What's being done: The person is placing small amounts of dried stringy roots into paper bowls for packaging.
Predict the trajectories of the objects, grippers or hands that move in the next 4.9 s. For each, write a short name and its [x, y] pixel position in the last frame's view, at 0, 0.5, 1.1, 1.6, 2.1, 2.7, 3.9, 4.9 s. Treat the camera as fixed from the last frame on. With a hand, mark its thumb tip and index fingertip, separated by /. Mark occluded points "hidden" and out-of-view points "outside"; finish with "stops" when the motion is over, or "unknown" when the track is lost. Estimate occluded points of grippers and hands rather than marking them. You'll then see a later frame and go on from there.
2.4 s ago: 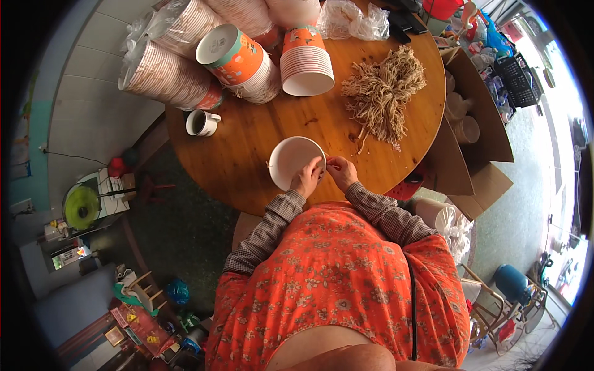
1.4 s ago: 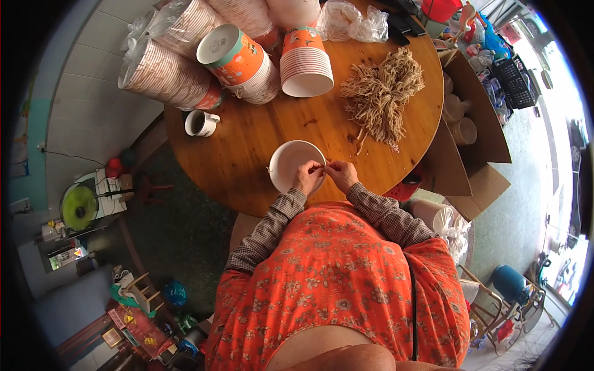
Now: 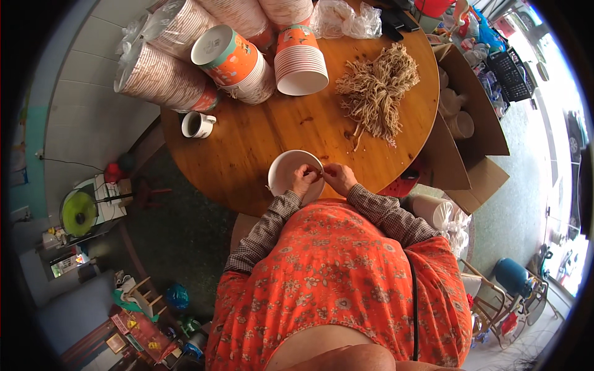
tan piece of twine: [321, 173] [319, 173] [298, 170] [321, 174] [317, 178] [296, 172] [297, 163] [311, 164]
left hand: [316, 172]/[317, 172] [316, 168]/[316, 167] [285, 170]/[284, 167] [317, 170]/[319, 174] [314, 179]/[314, 176] [313, 181]/[316, 180] [304, 177]/[307, 179] [306, 190]/[307, 190]
right hand: [323, 174]/[323, 169] [322, 176]/[322, 170] [319, 181]/[320, 169] [320, 182]/[323, 171] [320, 188]/[321, 176] [321, 183]/[319, 179] [310, 177]/[310, 177] [308, 185]/[308, 183]

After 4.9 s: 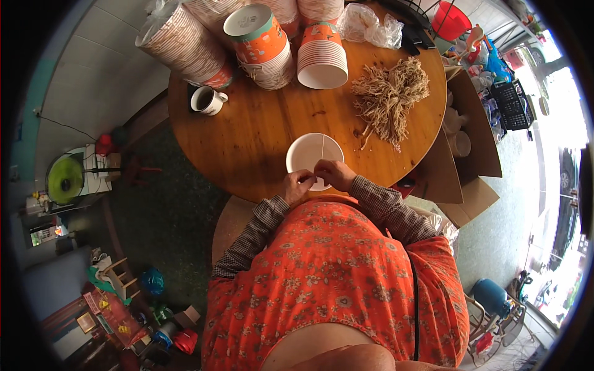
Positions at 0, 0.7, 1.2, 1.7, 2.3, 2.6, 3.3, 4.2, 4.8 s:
orange paper bowl with white inside: [315, 160] [317, 161] [315, 161] [312, 164] [314, 161] [312, 160] [321, 157] [331, 160] [333, 159]
tan piece of twine: [322, 153] [325, 154] [325, 154] [315, 155] [319, 153] [322, 151] [334, 148] [328, 152] [331, 155]
right hand: [317, 174]/[317, 172] [315, 175]/[315, 174] [317, 174]/[317, 175] [317, 175]/[318, 173] [320, 172]/[318, 167] [323, 166]/[322, 167] [326, 169]/[327, 158] [347, 144]/[343, 138] [333, 170]/[333, 160]

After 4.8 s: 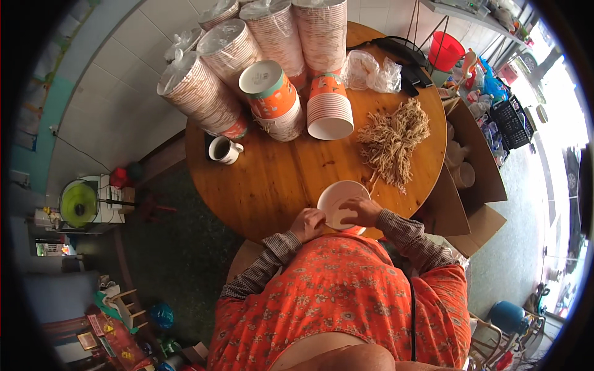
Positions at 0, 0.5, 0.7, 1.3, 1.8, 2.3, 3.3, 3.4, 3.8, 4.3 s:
orange paper bowl with white inside: [343, 206] [332, 198] [320, 170] [261, 85] [267, 71] [265, 88] stops
orange paper bowl with white inside: [330, 128] [330, 128] [330, 128] [330, 128] [330, 128] [325, 126] [318, 211] [321, 211] [322, 212] [319, 203]
tan piece of twine: [342, 203] [335, 196] [312, 146] hidden hidden hidden hidden hidden hidden hidden
tan piece of twine: hidden hidden hidden hidden hidden hidden hidden hidden [371, 164] [362, 179]
left hand: [324, 223]/[324, 219] [315, 206]/[316, 200] [289, 159]/[288, 158] [233, 92]/[233, 91] [255, 73]/[241, 59] [256, 84]/[246, 74] [294, 209]/[291, 202] [297, 211]/[293, 204] [298, 212]/[295, 207] [320, 201]/[327, 213]
right hand: [343, 217]/[343, 207] [359, 195]/[359, 191] [343, 151]/[342, 146] [283, 77]/[292, 59] [342, 122]/[345, 116] [334, 122]/[331, 116] [367, 161]/[368, 160] [366, 162]/[366, 160] [362, 175]/[362, 174] [339, 205]/[339, 203]

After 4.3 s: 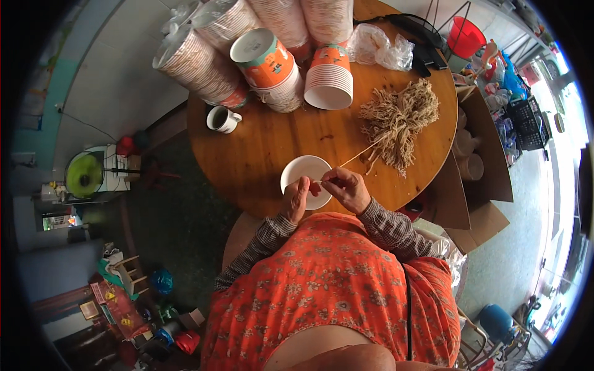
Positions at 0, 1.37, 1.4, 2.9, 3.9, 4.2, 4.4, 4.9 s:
orange paper bowl with white inside: [305, 180] [305, 181] [305, 181] [300, 150] [301, 152] [300, 154] stops
tan piece of twine: [353, 159] [348, 180] [348, 180] [319, 162] stops
left hand: [304, 177]/[314, 190] [336, 173]/[320, 172] [335, 173]/[321, 173] [304, 181]/[303, 175] [304, 183]/[301, 179] unknown
right hand: [326, 184]/[326, 182] [343, 150]/[343, 152] [342, 150]/[342, 152] [324, 161]/[326, 158] [327, 165]/[329, 165] [330, 163]/[330, 163] [331, 162]/[331, 162] [326, 165]/[328, 164]

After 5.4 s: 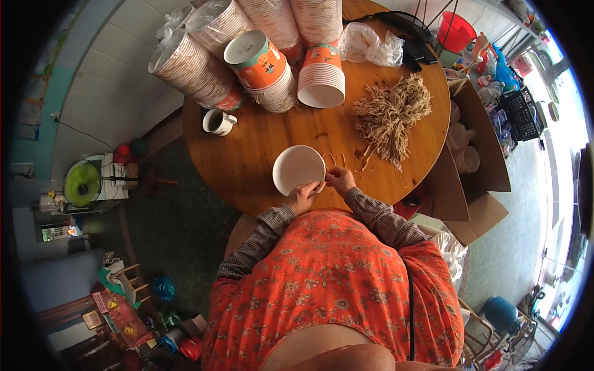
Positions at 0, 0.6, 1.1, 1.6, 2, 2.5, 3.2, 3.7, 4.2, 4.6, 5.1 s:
tan piece of twine: [329, 157] [329, 160] [325, 175] [330, 172] [332, 171] [338, 173] [334, 171] stops
left hand: [317, 189]/[320, 181] [319, 176]/[318, 176] [310, 173]/[312, 174] [323, 177]/[325, 174] [319, 171]/[320, 173] [330, 172]/[333, 173] [326, 168]/[328, 170] [329, 170]/[332, 171] stops
right hand: [325, 173]/[326, 174] [325, 177]/[325, 178] [324, 181]/[326, 179] [327, 174]/[326, 172] [339, 176]/[339, 168] [345, 160]/[344, 155] [341, 169]/[344, 166] [337, 164]/[336, 163] [334, 172]/[336, 170] stops

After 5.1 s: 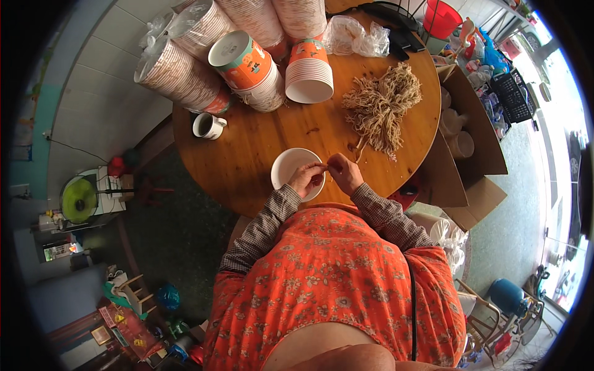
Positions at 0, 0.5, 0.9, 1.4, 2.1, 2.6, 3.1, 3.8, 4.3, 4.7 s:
orange paper bowl with white inside: [297, 173] [297, 175] [299, 177] [299, 178] [299, 178] [301, 178] [315, 173] stops
tan piece of twine: [327, 167] [326, 166] [331, 168] [331, 168] [336, 172] [345, 165] [316, 167] [313, 171] [312, 164] [309, 163]
left hand: [322, 167]/[324, 168] [322, 167]/[326, 168] [323, 169]/[327, 169] [327, 171]/[328, 169] [332, 174]/[330, 172] [325, 169]/[325, 167] [296, 155]/[296, 153] [289, 166]/[289, 159] [292, 167]/[292, 166] [290, 168]/[290, 165]
right hand: [329, 167]/[331, 163] [330, 167]/[331, 164] [338, 159]/[339, 159] [338, 158]/[339, 160] [343, 167]/[342, 160] [370, 157]/[371, 152] [346, 184]/[349, 184] [366, 188]/[366, 187] [363, 182]/[362, 181] [369, 175]/[370, 178]

